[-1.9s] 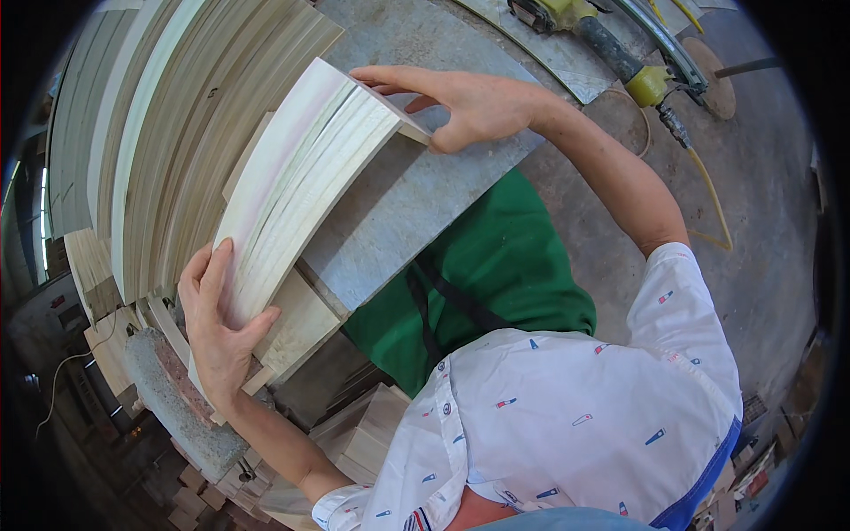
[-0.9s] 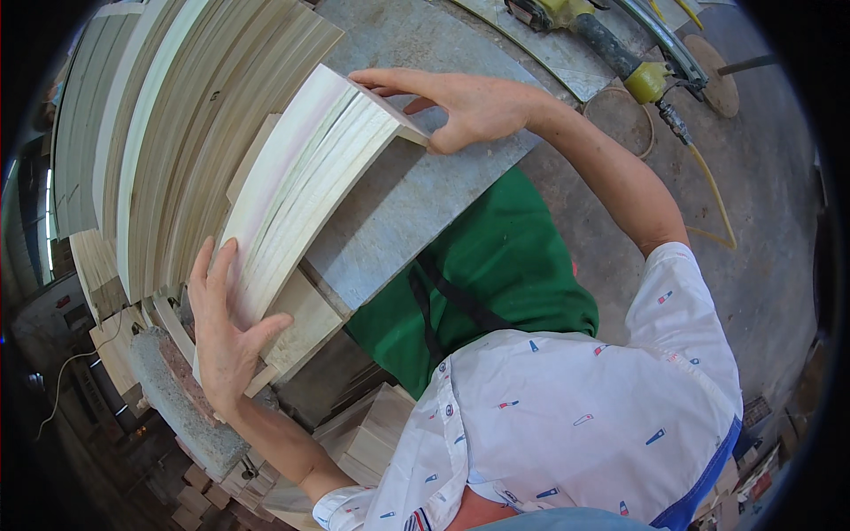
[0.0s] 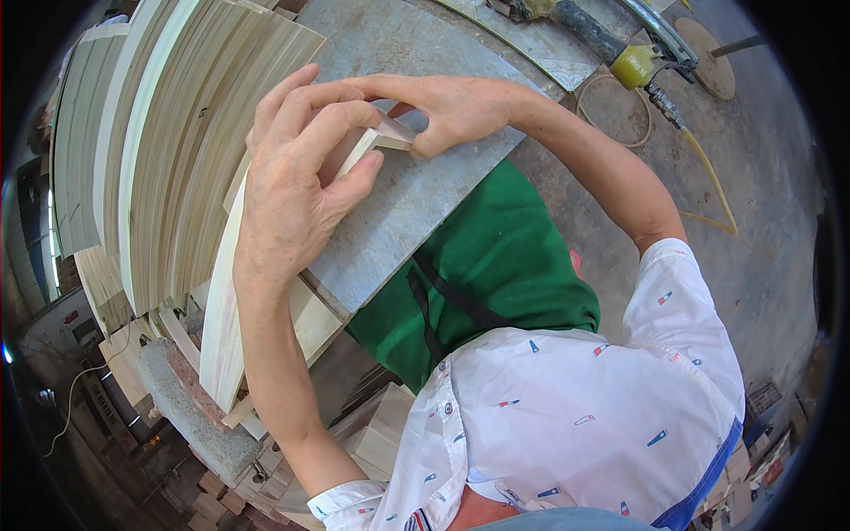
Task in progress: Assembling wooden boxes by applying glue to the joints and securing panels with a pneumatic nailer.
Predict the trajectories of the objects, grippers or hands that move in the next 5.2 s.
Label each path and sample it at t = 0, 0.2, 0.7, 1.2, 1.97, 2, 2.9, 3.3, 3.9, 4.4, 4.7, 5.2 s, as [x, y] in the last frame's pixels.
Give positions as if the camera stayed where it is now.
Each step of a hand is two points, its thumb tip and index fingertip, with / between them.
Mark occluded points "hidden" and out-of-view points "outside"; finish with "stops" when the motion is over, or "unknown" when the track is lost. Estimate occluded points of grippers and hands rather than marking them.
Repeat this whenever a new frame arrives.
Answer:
long pale wooden panel: [246, 232] [245, 234] [238, 253] [243, 269] [246, 268] [246, 268] [251, 264] [238, 264] [282, 205] [283, 194] stops
short wooden end panel: [392, 131] [396, 131] [407, 147] [404, 153] [404, 149] [404, 149] [408, 149] [401, 146] [375, 122] stops
yellow-green pneumatic nailer: [587, 27] [587, 27] [576, 3] outside [431, 85] [450, 69] [419, 106] [497, 14] [526, 62] [510, 88] [515, 77] [516, 77]
left hand: [364, 160]/[370, 123] [371, 156]/[373, 122] [374, 150]/[374, 117] [378, 134]/[380, 103] [379, 129]/[364, 83] [379, 128]/[364, 82] [379, 130]/[363, 77] [375, 134]/[349, 68] [295, 102]/[304, 85] [285, 112]/[284, 96] [286, 113]/[283, 100] [291, 104]/[288, 86]
right hand: [420, 151]/[337, 93] [422, 149]/[339, 88] [552, 6]/outside outside [431, 61]/outside [451, 58]/outside [430, 83]/[488, 28] [521, 41]/[528, 9] [549, 88]/[522, 54] [533, 122]/[508, 86] [540, 110]/[517, 80] [550, 113]/[526, 85]

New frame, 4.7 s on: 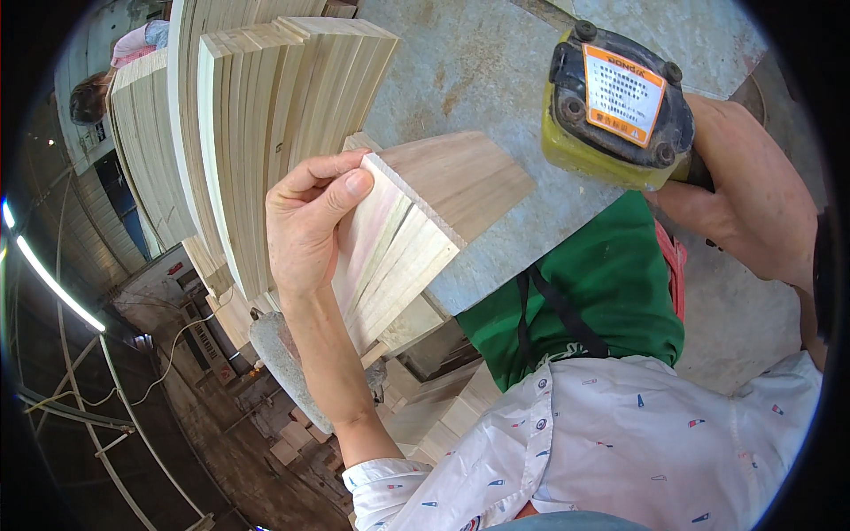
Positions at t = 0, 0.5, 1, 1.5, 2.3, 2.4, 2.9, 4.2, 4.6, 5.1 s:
long pale wooden panel: [379, 265] [378, 267] [373, 279] [385, 264] [386, 267] [389, 266] [390, 263] [341, 310] [300, 371] [288, 298]
short wooden end panel: [460, 179] [460, 176] hidden hidden hidden hidden hidden hidden [408, 336] hidden
short wooden end panel: [360, 142] [360, 142] [360, 142] [360, 142] [360, 142] [360, 142] [360, 142] [360, 142] [375, 155] [430, 112]
yellow-green pneumatic nailer: [624, 122] [626, 118] [528, 17] [211, 264] [228, 259] [242, 306] [252, 319] [632, 84] [620, 78] [620, 78]
left hand: [362, 175]/[356, 153] [364, 167]/[358, 135] [392, 144]/[393, 140] [393, 136]/[395, 136] [393, 139]/[391, 137] [392, 134]/[390, 132] [398, 130]/[395, 127] [343, 358]/[323, 343] [266, 395]/[243, 366] [243, 314]/[267, 295]
right hand: [649, 187]/[626, 133] [660, 183]/[638, 134] [640, 92]/[609, 24] [267, 183]/[278, 70] [256, 224]/[264, 103] [287, 278]/[273, 155] [308, 288]/[293, 167] [578, 32]/outside [384, 187]/[331, 173] [414, 170]/[374, 151]

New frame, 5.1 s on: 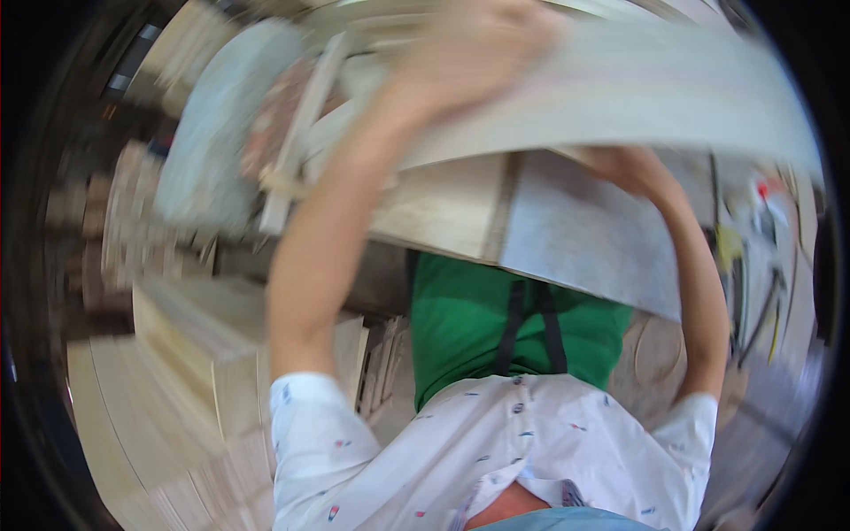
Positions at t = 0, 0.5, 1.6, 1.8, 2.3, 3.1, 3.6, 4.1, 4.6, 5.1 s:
long pale wooden panel: [571, 100] [536, 158] [587, 184] [587, 185] [620, 197] [634, 202] [598, 190] [583, 179] [628, 199] [601, 189]
short wooden end panel: [578, 157] [680, 283] [692, 277] [692, 277] [695, 275] [729, 309] [725, 310] [720, 313] [728, 318] [736, 318]
yellow-green pneumatic nailer: [730, 265] [730, 265] [730, 265] [730, 265] [730, 265] [730, 265] [714, 266] [721, 262] [757, 333] [770, 341]
left hand: [532, 26]/[505, 50] [530, 109]/[500, 115] [475, 97]/[445, 113] [480, 98]/[452, 112] [650, 258]/[691, 219] [670, 257]/[691, 257] [679, 265]/[693, 260] [682, 266]/[693, 261] [674, 263]/[688, 261] [677, 262]/[731, 232]
right hand: [585, 172]/[579, 131] [658, 322]/[684, 249] [641, 272]/[669, 204] [641, 271]/[669, 204] [642, 271]/[668, 204] [683, 268]/[704, 224] [697, 260]/[720, 243] [715, 259]/[734, 241] [757, 325]/[754, 308] [767, 349]/[776, 311]

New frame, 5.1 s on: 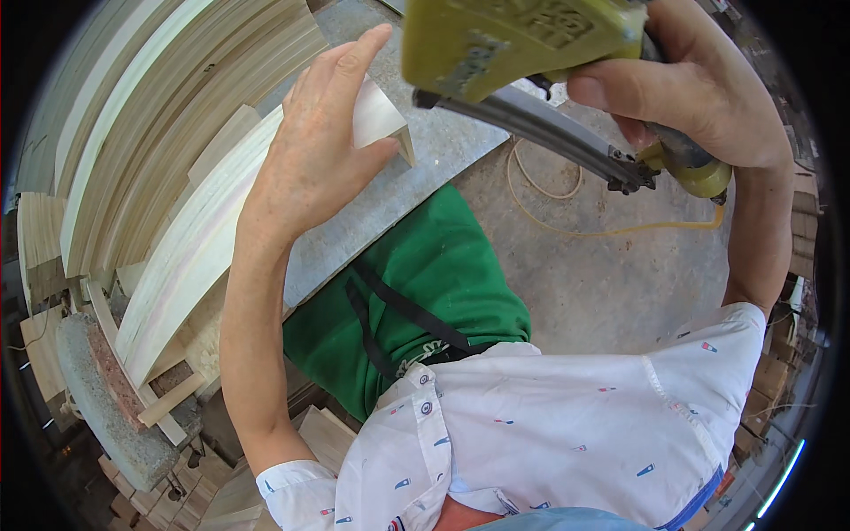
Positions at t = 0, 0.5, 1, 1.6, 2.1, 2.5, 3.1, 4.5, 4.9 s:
long pale wooden panel: [212, 226] [213, 227] [209, 216] [306, 153] [304, 149] [305, 147] [304, 147] [273, 208] [273, 208]
short wooden end panel: [405, 146] [407, 147] [405, 144] [382, 125] [377, 127] [377, 124] [376, 123] hidden hidden
yellow-green pneumatic nailer: [551, 73] [496, 67] [501, 54] [511, 86] [506, 86] [508, 79] [500, 85] outside outside
left hand: [383, 139]/[391, 42] [385, 143]/[384, 63] [382, 141]/[384, 55] [325, 80]/[331, 73] [314, 84]/[315, 68] [318, 85]/[317, 68] [317, 83]/[317, 68] [359, 74]/[347, 82] [357, 74]/[345, 79]
right hand: [568, 85]/[533, 28] [510, 76]/[548, 78] [521, 68]/[531, 52] [519, 126]/[507, 112] [513, 128]/[499, 108] [514, 121]/[500, 99] [507, 125]/[496, 101] outside outside

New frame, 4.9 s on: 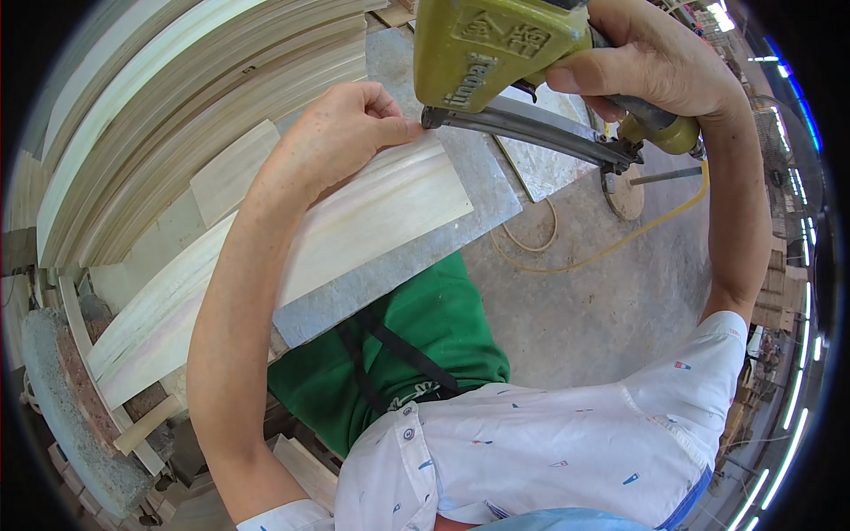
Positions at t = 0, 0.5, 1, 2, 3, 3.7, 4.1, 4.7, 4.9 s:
long pale wooden panel: [299, 250] [301, 246] [297, 248] [243, 262] [316, 241] [314, 267] [261, 317] [241, 331] [237, 331]
short wooden end panel: hidden hidden hidden hidden [146, 392] [153, 392] [150, 380] [155, 358] [156, 355]
short wooden end panel: hidden hidden hidden hidden [476, 145] [507, 160] [438, 227] [406, 278] [389, 277]
yellow-green pneumatic nailer: [529, 66] [539, 74] [559, 120] [515, 106] [537, 175] stops
white glue bottle with red nozzle: hidden hidden hidden [486, 43] [486, 43] [522, 12] outside hidden [61, 306]
left hand: [414, 129]/[397, 129] [417, 127]/[396, 129] [415, 124]/[397, 125] [227, 329]/[211, 285] [273, 238]/[276, 225] [307, 246]/[304, 233] [265, 311]/[244, 303] [189, 371]/[162, 375] [186, 370]/[174, 370]
right hand: [547, 75]/[556, 78] [575, 93]/[579, 84] [597, 135]/[582, 117] [533, 131]/[535, 97] [527, 111]/[532, 87] [517, 32]/[512, 28] outside unknown

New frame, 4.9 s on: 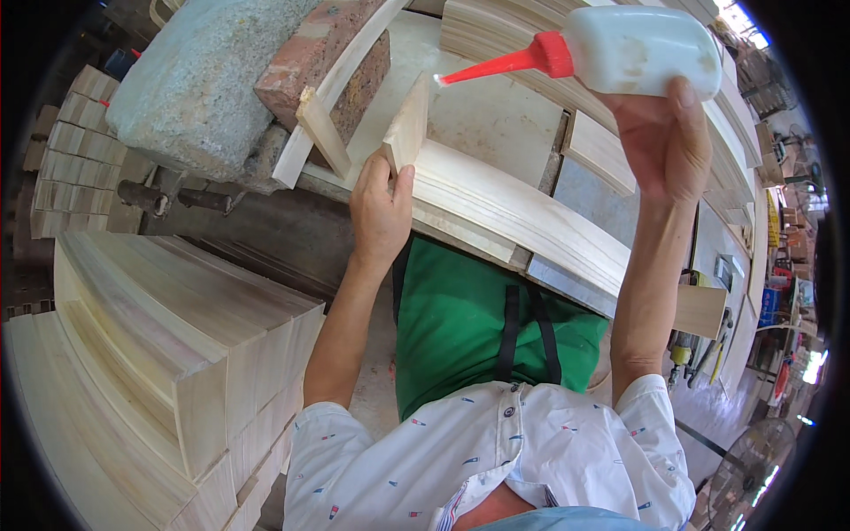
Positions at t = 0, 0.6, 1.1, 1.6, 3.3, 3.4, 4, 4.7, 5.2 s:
long pale wooden panel: [518, 215] [519, 215] [519, 216] [525, 216] [610, 257] [610, 257] [608, 257] [609, 258] [563, 245]
short wooden end panel: [409, 126] [409, 124] [405, 137] [410, 127] [556, 179] [556, 179] [557, 182] [541, 170] [406, 138]
white glue bottle with red nozzle: [631, 53] [526, 62] [516, 55] [525, 26] [769, 339] [769, 339] [765, 362] [768, 385] [731, 246]
left hand: [415, 170]/[397, 154] [410, 169]/[403, 159] [408, 170]/[401, 158] [408, 170]/[401, 166] [672, 331]/[703, 272] [672, 331]/[703, 272] [673, 330]/[703, 273] [674, 334]/[704, 280] [556, 281]/[587, 237]
right hand: [688, 82]/[650, 27] [531, 92]/outside [520, 80]/outside [537, 35]/outside [772, 332]/[778, 325] [772, 332]/[779, 324] [765, 358]/[778, 352] [768, 399]/[773, 389] [714, 243]/[716, 228]

